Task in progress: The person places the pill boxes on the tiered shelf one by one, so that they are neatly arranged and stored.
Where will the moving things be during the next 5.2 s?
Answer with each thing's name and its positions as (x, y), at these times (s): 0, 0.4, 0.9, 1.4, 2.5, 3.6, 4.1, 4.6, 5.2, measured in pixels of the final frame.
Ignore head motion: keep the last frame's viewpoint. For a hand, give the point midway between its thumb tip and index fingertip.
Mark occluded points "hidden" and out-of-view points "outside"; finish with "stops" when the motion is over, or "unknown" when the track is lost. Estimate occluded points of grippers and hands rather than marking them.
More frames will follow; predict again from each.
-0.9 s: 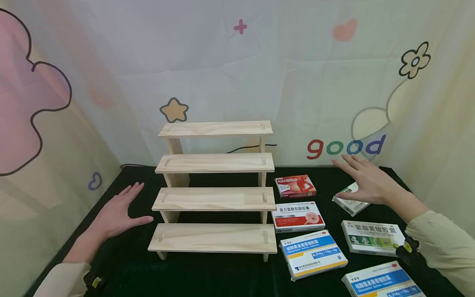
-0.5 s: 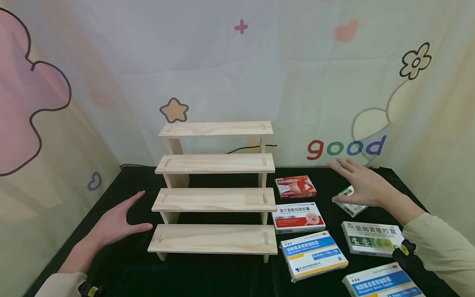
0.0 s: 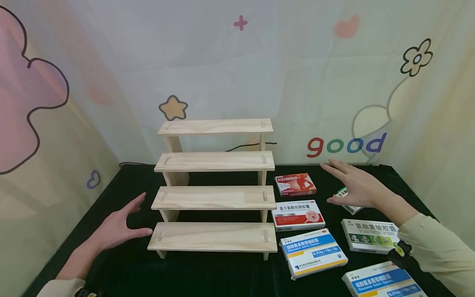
white and red pill box: (298, 215) (298, 215) (298, 215) (298, 215) (298, 215) (297, 215) (301, 212) (307, 202) (313, 186)
left hand: (158, 205) (162, 212) (163, 219) (166, 225) stops
right hand: (320, 180) (317, 184) (315, 187) (309, 193) (304, 203) (303, 207) (306, 205) (314, 196) (320, 183)

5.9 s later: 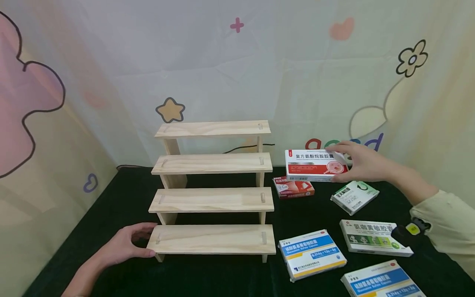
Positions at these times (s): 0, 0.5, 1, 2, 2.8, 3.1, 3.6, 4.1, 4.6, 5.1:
white and red pill box: (316, 165) (309, 151) (296, 139) (262, 131) (234, 131) (227, 130) (217, 125) (208, 124) (199, 123) (195, 122)
right hand: (325, 164) (319, 149) (307, 139) (275, 131) (250, 130) (243, 129) (234, 127) (226, 127) (217, 126) (213, 124)

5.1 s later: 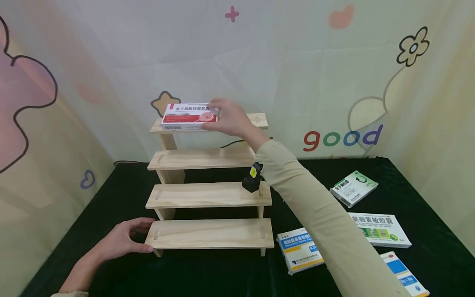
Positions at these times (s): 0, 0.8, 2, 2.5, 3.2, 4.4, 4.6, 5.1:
right hand: (209, 119) (206, 121) (203, 124) (205, 122) (224, 117) (266, 123) (275, 126) (287, 135)

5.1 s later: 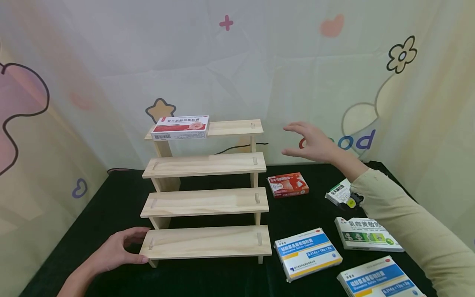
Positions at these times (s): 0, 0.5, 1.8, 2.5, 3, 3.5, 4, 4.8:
right hand: (283, 141) (291, 152) (295, 173) (292, 178) (290, 180) (291, 182) (292, 184) (296, 184)

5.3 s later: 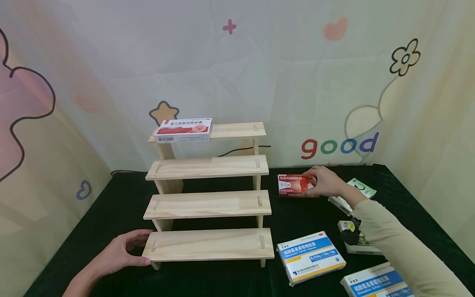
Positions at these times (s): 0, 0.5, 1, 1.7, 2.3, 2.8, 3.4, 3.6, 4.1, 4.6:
small red pill box: (298, 186) (301, 180) (302, 174) (303, 168) (304, 158) (304, 147) (302, 135) (299, 132) (291, 127) (279, 124)
right hand: (301, 182) (304, 177) (305, 171) (306, 166) (308, 156) (309, 147) (307, 135) (305, 132) (297, 129) (286, 126)

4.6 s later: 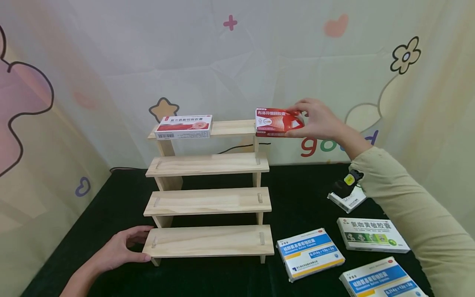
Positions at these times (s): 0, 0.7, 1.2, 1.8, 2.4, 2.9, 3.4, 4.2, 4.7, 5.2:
small red pill box: (280, 122) (265, 121) (257, 122) (248, 122) (242, 122) (240, 123) stops
right hand: (286, 124) (272, 123) (265, 124) (256, 124) (250, 123) stops

